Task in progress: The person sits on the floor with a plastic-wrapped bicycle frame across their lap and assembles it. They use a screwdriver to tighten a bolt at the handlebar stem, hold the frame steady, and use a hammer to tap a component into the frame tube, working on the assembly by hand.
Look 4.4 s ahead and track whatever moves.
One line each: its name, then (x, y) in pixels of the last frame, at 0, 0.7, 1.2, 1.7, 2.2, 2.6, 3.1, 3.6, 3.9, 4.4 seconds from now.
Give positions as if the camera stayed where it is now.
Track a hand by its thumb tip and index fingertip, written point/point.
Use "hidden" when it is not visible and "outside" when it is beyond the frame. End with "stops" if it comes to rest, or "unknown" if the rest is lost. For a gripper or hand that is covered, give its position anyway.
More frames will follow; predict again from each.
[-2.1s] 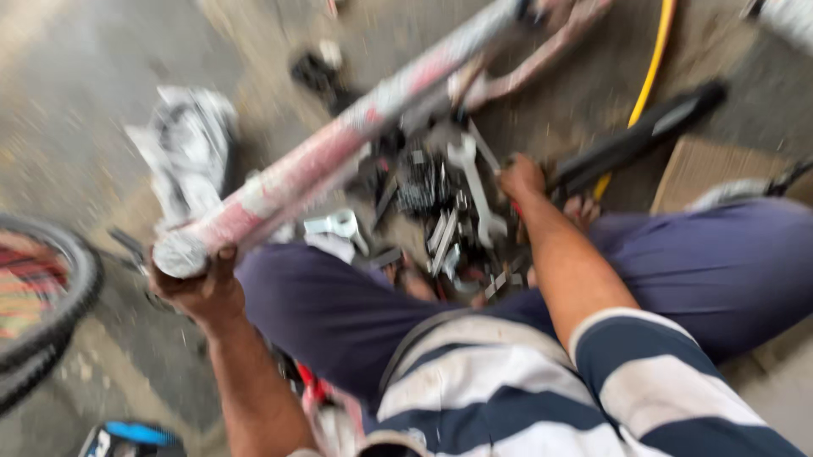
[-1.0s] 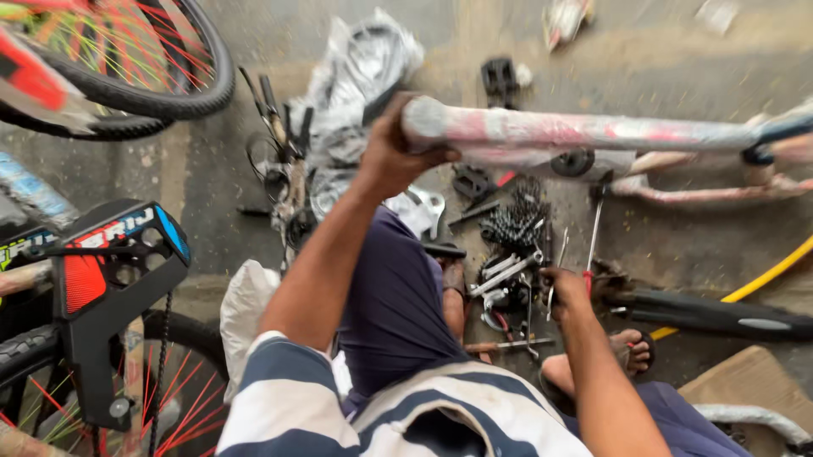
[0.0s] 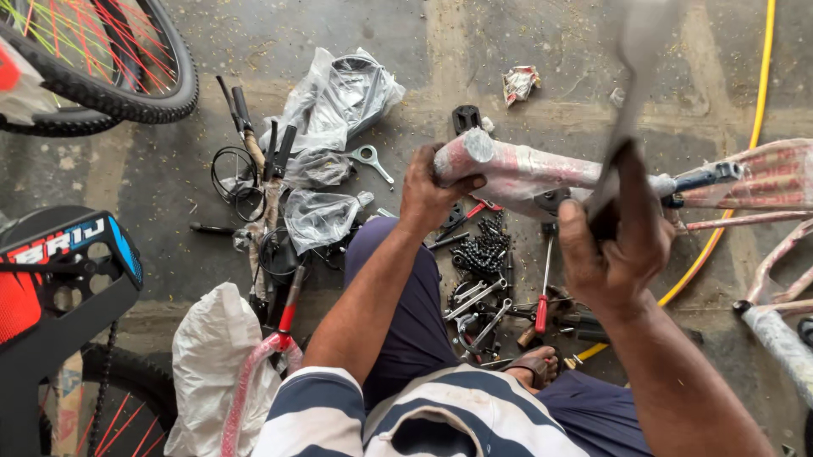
plastic-wrapped pink bicycle frame: (591, 178) (649, 184) (634, 179) (620, 180) (621, 183) (619, 178) (614, 179) (617, 178) (621, 179) (638, 181)
large silver open-end wrench: (625, 121) (566, 69) (514, 119) (492, 141) (576, 155) (476, 158) (505, 186) (483, 148) (474, 152) (534, 93)
left hand: (483, 180)/(449, 148) (475, 188)/(452, 153) (467, 191)/(445, 156) (458, 188)/(438, 153) (455, 187)/(437, 151) (460, 184)/(438, 150) stops
right hand: (557, 201)/(586, 152) (538, 156)/(541, 85) (527, 192)/(528, 132) (498, 213)/(501, 169) (505, 212)/(532, 190) (479, 224)/(500, 200) (489, 217)/(520, 179) (498, 211)/(507, 168) (502, 203)/(505, 151) (525, 172)/(518, 107)

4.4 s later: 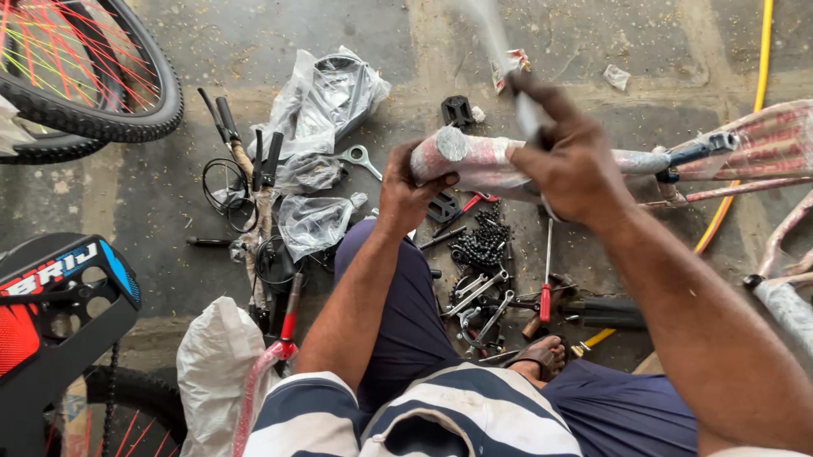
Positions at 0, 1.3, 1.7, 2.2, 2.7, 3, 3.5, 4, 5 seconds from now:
plastic-wrapped pink bicycle frame: (631, 163) (606, 161) (558, 177) (567, 171) (608, 156) (616, 162) (608, 159) (607, 155) (601, 153)
large silver open-end wrench: (511, 83) (484, 145) (486, 302) (471, 297) stops
red-handled screwdriver: (546, 277) (546, 277) (546, 277) (574, 265) (595, 284) (647, 220) (635, 175) (638, 165) (563, 199)
left hand: (454, 178)/(428, 144) (450, 183)/(425, 149) (438, 196)/(392, 146) (438, 193)/(387, 147) (479, 179)/(439, 126) (484, 180)/(446, 123) (486, 169)/(451, 127) stops
right hand: (509, 164)/(498, 98) (504, 225)/(505, 172) (480, 336)/(488, 303) (519, 312)/(532, 305) (633, 326)/(625, 303) (698, 262)/(693, 223) (720, 208)/(698, 166) (743, 195)/(718, 159) (622, 254)/(622, 214)

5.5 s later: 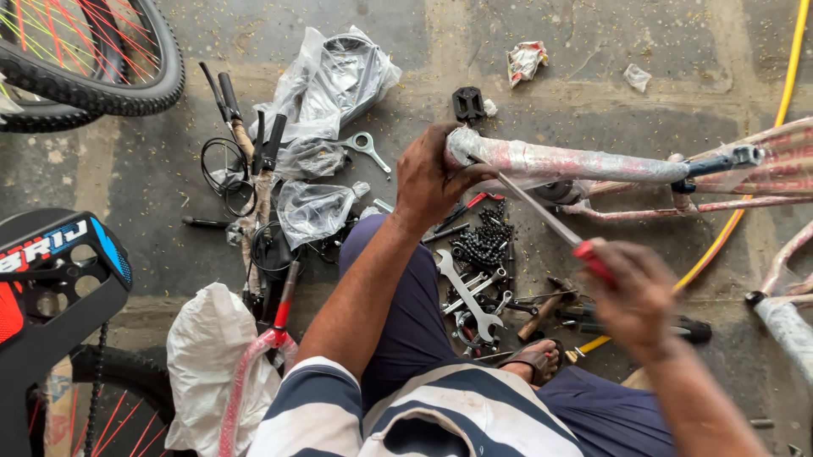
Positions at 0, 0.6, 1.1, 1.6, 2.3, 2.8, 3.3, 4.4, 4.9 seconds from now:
plastic-wrapped pink bicycle frame: (629, 168) (625, 168) (632, 170) (648, 176) (639, 176) (638, 174) (616, 179) (605, 178) (549, 167)
red-handled screwdriver: (559, 227) (467, 237) (507, 269) (466, 298) stops
left hand: (495, 175)/(459, 127) (498, 178)/(462, 125) (498, 180)/(455, 146) (465, 136)/(452, 132) (482, 140)/(447, 141) (470, 144)/(432, 150) (484, 50)/(476, 58) (419, 148)/(416, 159) (248, 436)/(243, 429)
right hand: (580, 270)/(591, 243) (447, 259)/(446, 250) (505, 288)/(515, 291) (500, 226)/(526, 196) (456, 179)/(480, 131) (456, 181)/(481, 133) (430, 201)/(443, 159) (478, 194)/(498, 157) unknown

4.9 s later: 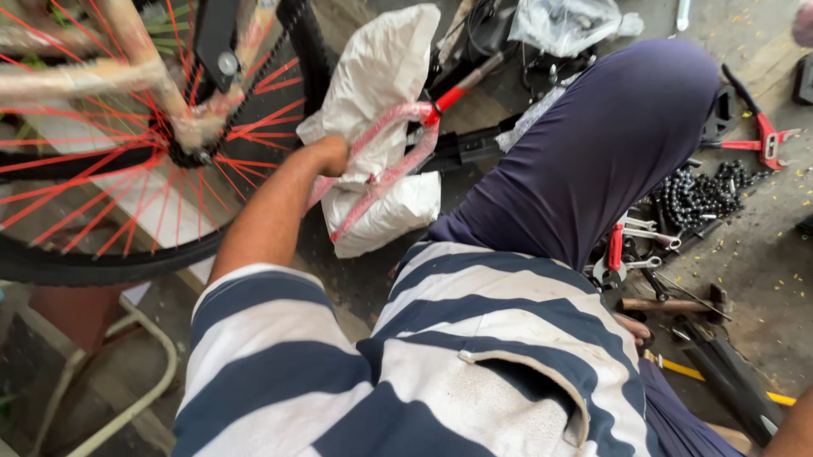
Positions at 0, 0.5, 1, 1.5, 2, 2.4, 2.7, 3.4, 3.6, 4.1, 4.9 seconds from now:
left hand: (354, 173)/(354, 165) (365, 173)/(357, 169) (365, 130)/(355, 142) (424, 70)/(405, 67) (708, 25)/outside (771, 1)/outside (669, 143)/(666, 174) (659, 235)/(703, 84) (620, 187)/(642, 103) (687, 200)/(750, 124) (653, 143)/(706, 86)

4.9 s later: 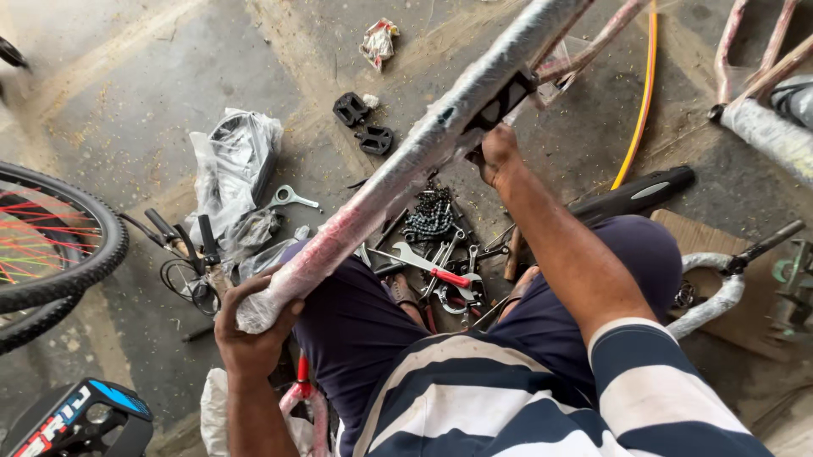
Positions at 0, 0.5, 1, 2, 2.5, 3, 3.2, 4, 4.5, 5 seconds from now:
plastic-wrapped pink bicycle frame: (457, 114) (452, 102) (464, 61) (467, 116) (294, 284) (294, 284) (294, 284) (338, 193) (370, 125) (427, 51)
plastic-wrapped pink bicycle fork: (301, 392) (301, 392) (301, 392) (301, 392) (301, 392) (301, 392) (301, 392) (308, 403) (282, 400) (282, 400)
crumpled wad of plastic wrap: hidden hidden hidden (326, 187) (334, 149) hidden hidden hidden hidden hidden
left hand: (300, 303)/(269, 278) (297, 300)/(268, 277) (295, 295)/(267, 271) (330, 303)/(289, 265) (336, 157)/(340, 143) (211, 436)/(204, 426) outside outside (304, 254)/(260, 249) (307, 250)/(270, 245)
right hand: (481, 113)/(467, 116) (626, 7)/(629, 2) outside (334, 210)/(314, 175) (327, 180)/(318, 143) (309, 293)/(283, 293) (304, 294)/(275, 297) unknown

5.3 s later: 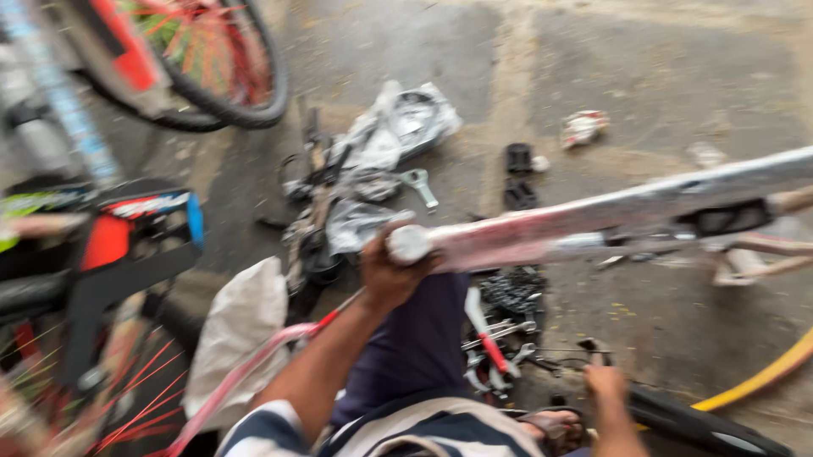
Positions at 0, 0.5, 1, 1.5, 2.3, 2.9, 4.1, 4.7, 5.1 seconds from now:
plastic-wrapped pink bicycle frame: (661, 203) (590, 222) (595, 219) (616, 208) (602, 218) (597, 223) (578, 224) (565, 218) (586, 224)
wooden-handled hammer: (597, 368) (586, 341) (409, 235) (416, 197) (449, 225) (448, 250) (406, 280) (383, 260) (406, 242)
left hand: (441, 257)/(419, 226) (449, 263)/(423, 231) (447, 266)/(426, 230) (448, 267)/(423, 230) (446, 270)/(423, 235) (447, 272)/(425, 235) (446, 267)/(426, 231) (445, 263)/(420, 217) (448, 272)/(428, 231)
right hand: (581, 349)/(600, 358) (602, 356)/(610, 327) (466, 257)/(461, 207) (482, 221)/(480, 173) (485, 261)/(494, 223) (478, 283)/(489, 234) (459, 302)/(451, 277) (447, 270)/(438, 248) (460, 275)/(450, 247)

